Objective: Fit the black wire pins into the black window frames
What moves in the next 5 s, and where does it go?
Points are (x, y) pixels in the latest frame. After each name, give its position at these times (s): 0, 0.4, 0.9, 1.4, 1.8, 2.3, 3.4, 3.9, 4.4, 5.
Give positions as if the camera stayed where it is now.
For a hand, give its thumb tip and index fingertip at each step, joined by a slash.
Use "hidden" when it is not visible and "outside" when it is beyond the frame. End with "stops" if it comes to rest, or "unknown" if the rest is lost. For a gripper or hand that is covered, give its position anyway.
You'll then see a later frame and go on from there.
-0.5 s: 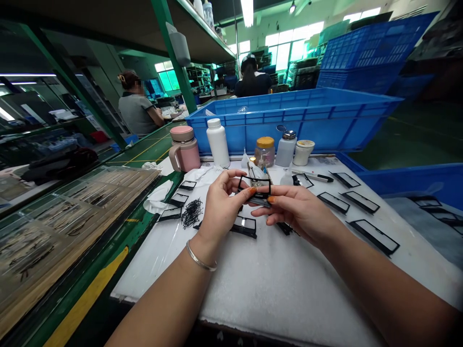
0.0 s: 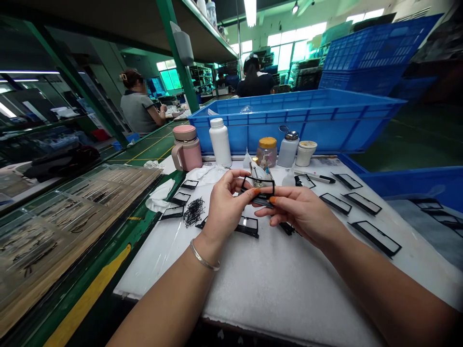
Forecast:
black wire pin: hidden hidden hidden hidden hidden (252, 191) (253, 196) (253, 195) (258, 199) (257, 195)
left hand: (261, 188)/(251, 175) (258, 188)/(250, 174) (215, 163)/(208, 153) (206, 206)/(201, 206) (204, 196)/(208, 198) (250, 191)/(256, 185) (252, 196)/(250, 201) (251, 194)/(249, 197) (256, 198)/(254, 201) (250, 196)/(258, 195)
right hand: (268, 198)/(253, 191) (268, 198)/(254, 192) (272, 194)/(264, 187) (271, 195)/(263, 190) (270, 197)/(261, 192) (268, 195)/(259, 193) (265, 195)/(256, 193) (263, 197)/(255, 193) (257, 201)/(258, 201) (261, 199)/(260, 197)

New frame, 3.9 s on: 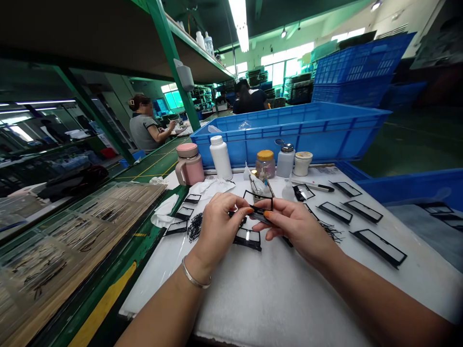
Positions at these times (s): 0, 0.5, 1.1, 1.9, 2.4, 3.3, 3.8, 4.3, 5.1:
black window frame with clear pane: (258, 204) (263, 208) (264, 206) (261, 208) (264, 211) stops
left hand: (250, 207)/(248, 211) (255, 211)/(254, 215) (250, 210)/(256, 208) (249, 211)/(254, 200) (252, 211)/(254, 202) (252, 211)/(250, 210) stops
right hand: (261, 210)/(254, 207) (255, 214)/(257, 215) (259, 212)/(259, 210) (258, 216)/(254, 210) (260, 215)/(256, 215) (259, 215)/(254, 215) (259, 220)/(252, 215) (258, 217)/(254, 213) (258, 213)/(255, 213)

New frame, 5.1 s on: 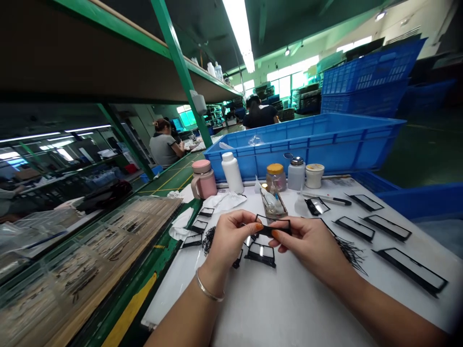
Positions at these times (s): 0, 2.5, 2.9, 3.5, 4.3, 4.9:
black window frame with clear pane: (273, 227) hidden (268, 216) (272, 223) stops

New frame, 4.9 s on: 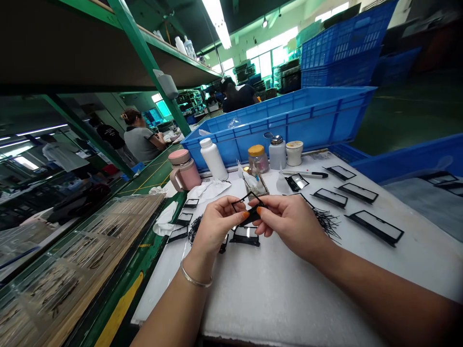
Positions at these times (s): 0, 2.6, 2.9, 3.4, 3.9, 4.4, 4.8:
black window frame with clear pane: (248, 208) (185, 180) (180, 203) (160, 263) (166, 257) stops
left hand: (250, 213)/(244, 207) (173, 191)/(176, 188) (171, 209)/(172, 206) (151, 262)/(155, 260) (171, 226)/(175, 226) (226, 213)/(234, 207) (224, 206)/(227, 208)
right hand: (258, 210)/(249, 213) (265, 193)/(266, 191) (258, 201)/(260, 200) (259, 205)/(262, 204) (260, 202)/(263, 204) (262, 201)/(263, 205) (257, 203)/(259, 207)

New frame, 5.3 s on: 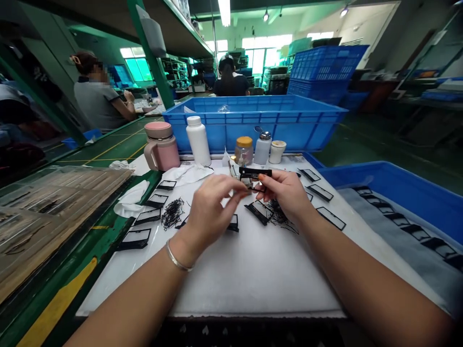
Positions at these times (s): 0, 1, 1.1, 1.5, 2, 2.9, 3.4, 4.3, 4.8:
black window frame with clear pane: (255, 179) (258, 184) (245, 198) (244, 201) (236, 198) (236, 190) (241, 182) (241, 182) (237, 188)
left hand: (246, 194)/(249, 191) (262, 198)/(275, 197) (246, 187)/(253, 189) (244, 198)/(244, 198) (239, 191)/(239, 192) (233, 185)/(233, 186) (228, 181)/(227, 183) (235, 189)/(238, 188) (235, 188)/(238, 192)
right hand: (256, 175)/(258, 186) (250, 186)/(254, 197) (244, 192)/(245, 203) (241, 193)/(242, 206) (243, 192)/(242, 208) (250, 178)/(241, 179) (244, 186)/(246, 193) (244, 189)/(245, 184) (239, 196)/(238, 189)

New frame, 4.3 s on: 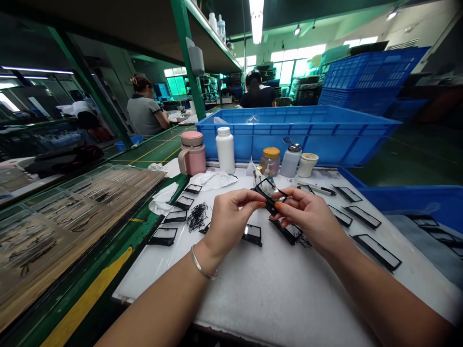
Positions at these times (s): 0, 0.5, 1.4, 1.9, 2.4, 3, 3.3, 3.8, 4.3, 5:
black window frame with clear pane: (271, 195) (266, 200) (266, 198) (266, 196) (268, 195) (269, 197) (267, 197) (264, 202) (264, 201) (259, 198)
left hand: (263, 201)/(267, 200) (264, 200)/(266, 204) (264, 201)/(266, 204) (266, 205)/(269, 205) (266, 205)/(268, 196) (267, 206)/(270, 198) (262, 199)/(254, 185) (266, 200)/(257, 191) (268, 200)/(258, 191) (262, 197)/(253, 187)
right hand: (273, 203)/(273, 197) (268, 209)/(267, 202) (267, 213)/(268, 201) (268, 210)/(267, 200) (270, 209)/(268, 200) (270, 209)/(270, 201) (269, 209)/(271, 202) (268, 214)/(267, 207) (268, 212)/(269, 211) (267, 212)/(260, 209)

